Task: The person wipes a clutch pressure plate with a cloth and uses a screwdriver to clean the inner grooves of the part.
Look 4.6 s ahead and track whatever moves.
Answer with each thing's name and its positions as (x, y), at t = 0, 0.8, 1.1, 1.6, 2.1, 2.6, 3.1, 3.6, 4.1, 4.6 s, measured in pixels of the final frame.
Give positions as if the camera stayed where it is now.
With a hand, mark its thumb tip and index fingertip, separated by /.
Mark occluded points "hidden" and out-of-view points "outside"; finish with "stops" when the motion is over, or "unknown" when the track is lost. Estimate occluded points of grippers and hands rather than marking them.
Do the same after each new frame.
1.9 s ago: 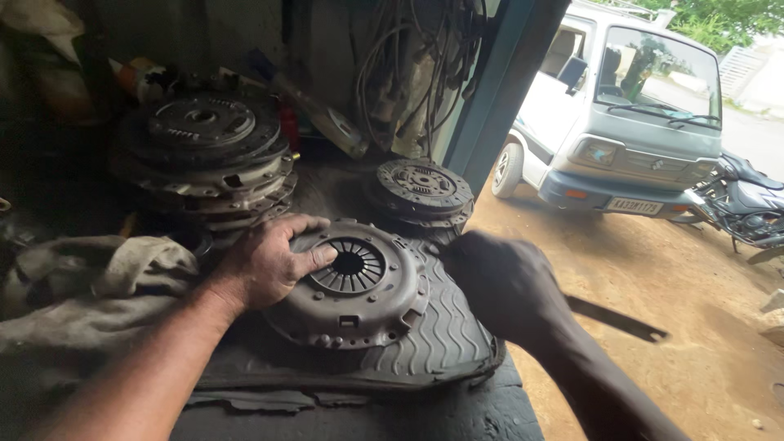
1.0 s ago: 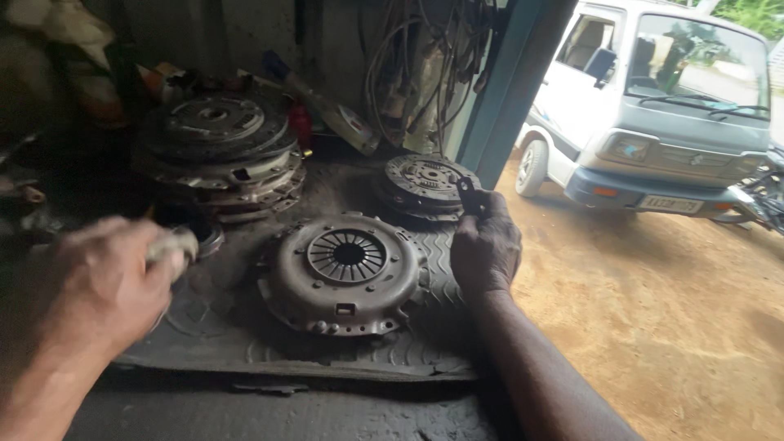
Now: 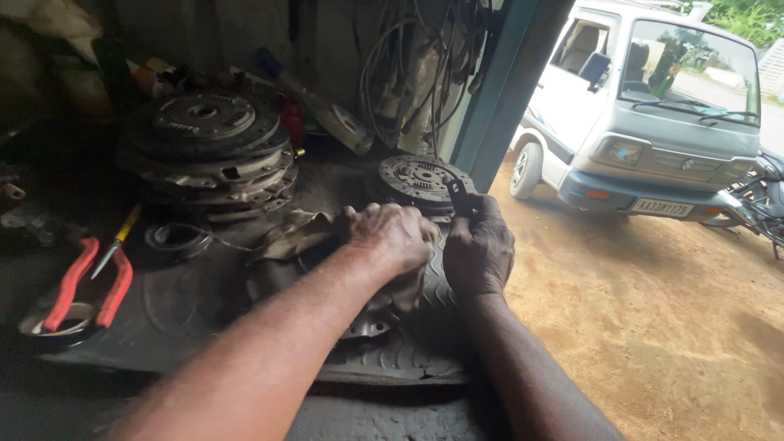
dirty beige cloth rag: (321, 243) (361, 332) (382, 325) (358, 310) (459, 233) (426, 296) (418, 328) (370, 336) (406, 334) (429, 261)
flat metal blade strip: (463, 200) (448, 194) (462, 246) (349, 242) (223, 238) stops
left hand: (431, 240)/(415, 227) (394, 377)/(401, 338) (398, 327)/(402, 283) (360, 294)/(366, 269) (343, 247)/(345, 196) (346, 262)/(325, 227) (341, 253)/(319, 229) (335, 255)/(317, 227) (337, 256)/(316, 229) (327, 245)/(318, 232)
right hand: (464, 211)/(464, 200) (451, 204)/(446, 188) (411, 245)/(399, 199) (193, 123)/(141, 45) (438, 222)/(427, 185) (406, 279)/(414, 274) (416, 345)/(414, 346) (328, 377)/(296, 343) (423, 349)/(386, 320) (442, 254)/(428, 224)

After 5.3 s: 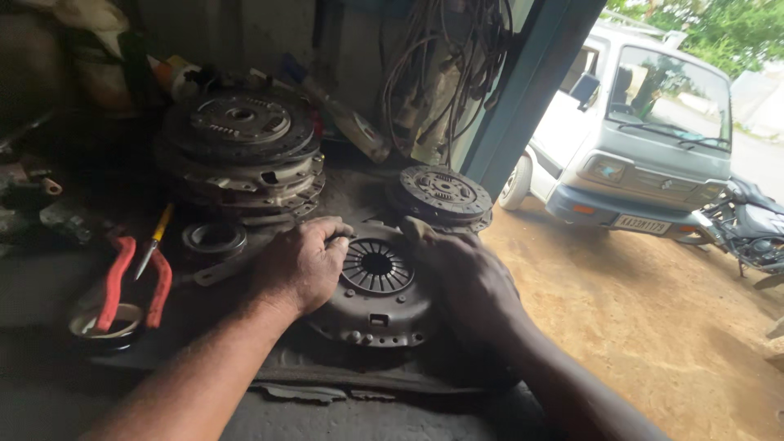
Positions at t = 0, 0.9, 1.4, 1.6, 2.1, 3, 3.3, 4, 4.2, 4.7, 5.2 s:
dirty beige cloth rag: (435, 251) (435, 252) (431, 246) (425, 243) (423, 243) (430, 244) (431, 240) (428, 248) (427, 250) (470, 186) (242, 158)
left hand: (345, 239)/(347, 229) (347, 248)/(342, 235) (347, 244)/(342, 231) (346, 243)/(339, 231) (348, 244)/(342, 232) (346, 243)/(341, 231) (343, 241)/(339, 230) (347, 241)/(340, 229) (345, 240)/(339, 226) (407, 282)/(384, 188) (264, 153)/(262, 132)
right hand: (428, 261)/(418, 245) (424, 251)/(419, 216) (420, 226)/(414, 227) (420, 227)/(418, 225) (422, 225)/(415, 219) (432, 224)/(425, 225) (426, 222)/(420, 224) (413, 228)/(410, 224) (418, 231)/(408, 231) (490, 180)/(488, 171) (397, 221)/(403, 178)

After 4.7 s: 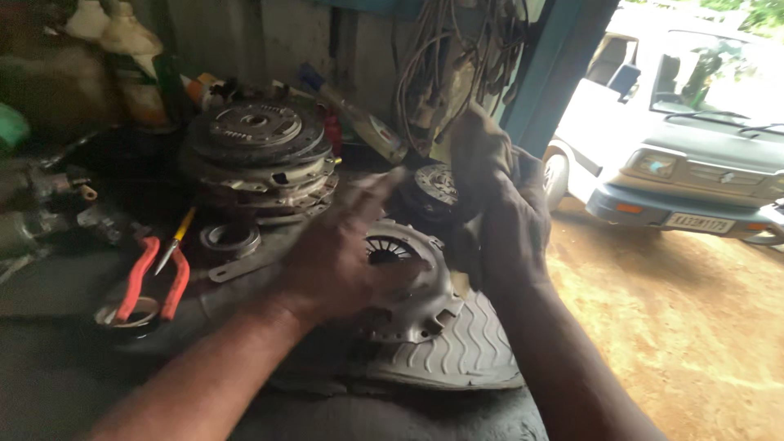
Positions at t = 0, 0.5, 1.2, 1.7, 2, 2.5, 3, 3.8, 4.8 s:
dirty beige cloth rag: (480, 172) (255, 157) (313, 187) (329, 190) (326, 191) (315, 201) stops
left hand: (416, 271)/(390, 177) (275, 151)/(274, 132) (284, 191)/(305, 166) (318, 214)/(331, 208) (327, 217)/(337, 200) (365, 235)/(361, 216) (205, 202)/(202, 169) (194, 224)/(180, 220) (192, 223)/(171, 222)
right hand: (500, 164)/(500, 154) (404, 209)/(411, 168) (370, 246)/(367, 204) (367, 254)/(363, 226) (405, 224)/(406, 207) (410, 223)/(409, 203) (413, 221)/(412, 202) (425, 219)/(422, 204) (416, 223)/(413, 204)

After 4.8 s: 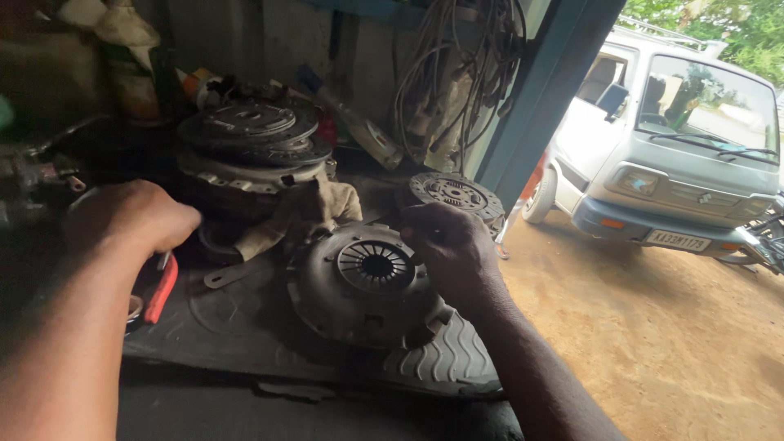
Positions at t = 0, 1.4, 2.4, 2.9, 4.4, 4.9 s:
green-handled screwdriver with yellow shaft: hidden (257, 143) (337, 212) (207, 237) hidden hidden
left hand: (179, 221)/(157, 219) (286, 160)/(286, 188) (357, 238)/(334, 234) (209, 263)/(203, 258) (394, 167)/(381, 161) (426, 169)/(412, 162)
right hand: (407, 234)/(405, 216) (506, 219)/(523, 206) (395, 195)/(375, 216) (232, 254)/(214, 215) (262, 304)/(254, 248) (296, 282)/(283, 233)

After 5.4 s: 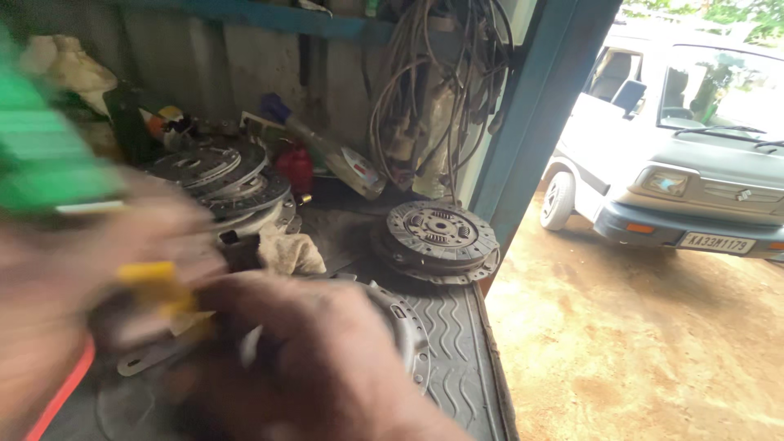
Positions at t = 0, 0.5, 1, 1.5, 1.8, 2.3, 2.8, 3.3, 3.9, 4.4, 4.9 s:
green-handled screwdriver with yellow shaft: (129, 263) (563, 311) (549, 303) (559, 340) (552, 353) (553, 339) (550, 333) (549, 351) (584, 398) (572, 395) (558, 384)
left hand: (388, 186)/(379, 176) (417, 288)/(404, 271) (417, 302)/(398, 294) (416, 298)/(397, 285) (414, 300)/(396, 286) (413, 297)/(396, 284) (414, 298)/(396, 284) (411, 298)/(393, 287) stops
right hand: (194, 388)/(191, 311) (481, 330)/(482, 317) (467, 337)/(478, 329) (455, 348)/(470, 352) (455, 344)/(469, 346) (460, 344)/(468, 343) (458, 345)/(462, 340) (457, 362)/(452, 360) (474, 391)/(475, 388) (465, 394)/(459, 384) (457, 388)/(449, 385)

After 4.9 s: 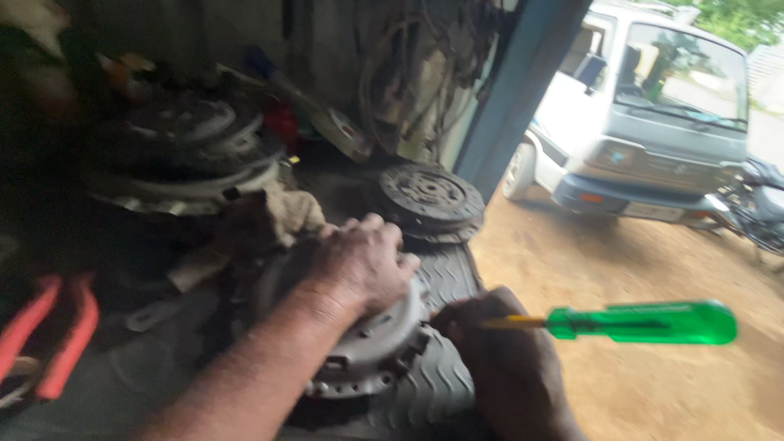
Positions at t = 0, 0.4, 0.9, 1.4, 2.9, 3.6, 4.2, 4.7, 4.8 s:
green-handled screwdriver with yellow shaft: (545, 322) (574, 319) (543, 337) (519, 316) (538, 358) (594, 323) (515, 304) stops
right hand: (457, 331)/(449, 329) (472, 332)/(477, 328) (435, 370)/(445, 344) (426, 362)/(425, 352) (436, 376)/(431, 371) (478, 335)/(482, 325) (430, 338)/(444, 334) (440, 344)/(452, 339) (439, 345)/(448, 342)

